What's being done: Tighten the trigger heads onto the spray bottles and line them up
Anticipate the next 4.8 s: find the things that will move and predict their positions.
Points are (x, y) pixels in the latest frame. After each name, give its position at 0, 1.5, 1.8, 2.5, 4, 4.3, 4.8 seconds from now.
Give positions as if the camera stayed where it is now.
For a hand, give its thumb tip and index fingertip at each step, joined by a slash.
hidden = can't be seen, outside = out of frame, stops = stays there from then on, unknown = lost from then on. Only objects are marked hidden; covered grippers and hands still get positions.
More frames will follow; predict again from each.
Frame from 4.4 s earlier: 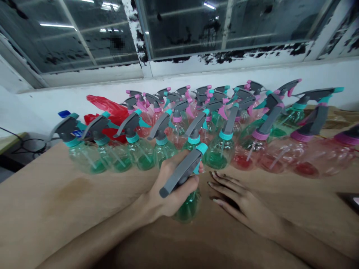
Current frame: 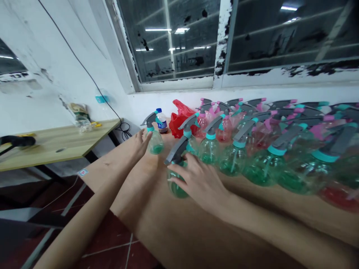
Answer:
green spray bottle with grey and teal trigger: (179, 170) (278, 197) (284, 188) (292, 186) (284, 187) (288, 187) (292, 186)
left hand: (148, 134)/(145, 129) (290, 192)/(315, 175) (310, 183)/(319, 176) (302, 188)/(319, 187) (293, 190)/(315, 178) (298, 192)/(331, 183) (301, 191)/(320, 187)
right hand: (174, 178)/(170, 167) (317, 234)/(296, 207) (309, 231)/(295, 201) stops

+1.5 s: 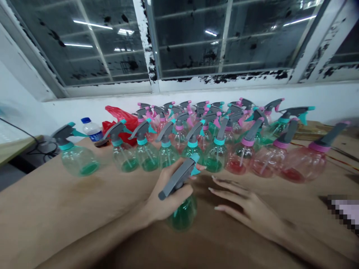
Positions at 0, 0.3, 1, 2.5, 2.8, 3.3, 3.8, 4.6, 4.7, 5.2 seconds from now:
green spray bottle with grey and teal trigger: (181, 194) (187, 184) stops
left hand: (190, 186)/(203, 166) (200, 173)/(208, 165) (196, 180)/(206, 175) (194, 182)/(207, 168) (195, 184)/(212, 169) (195, 183)/(207, 175) unknown
right hand: (221, 209)/(210, 192) (222, 206)/(214, 185) stops

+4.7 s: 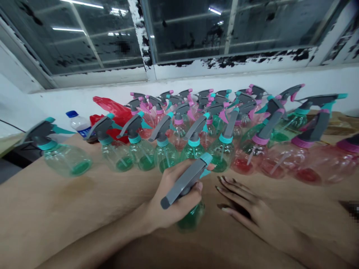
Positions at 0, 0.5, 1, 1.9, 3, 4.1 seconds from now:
left hand: (199, 186)/(213, 170) (198, 186)/(213, 170) (196, 187)/(206, 184) (197, 187)/(211, 175) (195, 187)/(208, 176) (195, 187)/(207, 181)

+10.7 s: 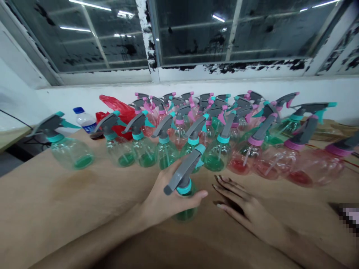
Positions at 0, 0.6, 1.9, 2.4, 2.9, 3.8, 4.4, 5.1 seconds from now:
green spray bottle with grey and teal trigger: (185, 185) (125, 194) (91, 153) (92, 151) (92, 149) (92, 144) stops
green spray bottle with grey and teal trigger: (117, 141) (117, 141) (118, 147) (119, 147) (110, 162) (163, 207) (186, 194) (183, 185)
left hand: (203, 193)/(196, 158) (127, 203)/(122, 176) (89, 153)/(89, 144) unknown
right hand: (223, 207)/(215, 186) (216, 207)/(212, 189) (107, 151)/(125, 136) (106, 154)/(124, 147) (98, 174)/(117, 158) (149, 241)/(167, 199) (213, 210)/(208, 185) (215, 207)/(208, 186)

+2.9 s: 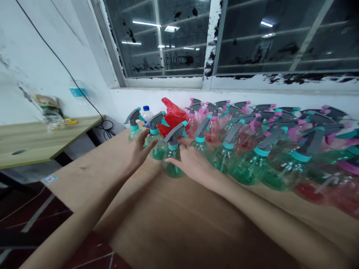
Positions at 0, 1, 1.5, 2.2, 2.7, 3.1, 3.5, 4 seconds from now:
green spray bottle with grey and teal trigger: (175, 151) (245, 203) (276, 197) (263, 188) (266, 188) stops
left hand: (156, 140)/(153, 131) (258, 198)/(278, 181) (286, 190)/(319, 181) (273, 183)/(294, 176) (276, 187)/(294, 182) (276, 186)/(293, 179) (280, 188)/(305, 177) (300, 200)/(310, 179)
right hand: (169, 159)/(179, 149) (234, 229)/(236, 197) (280, 225)/(269, 197) (280, 223)/(268, 198) (280, 224)/(268, 200) unknown

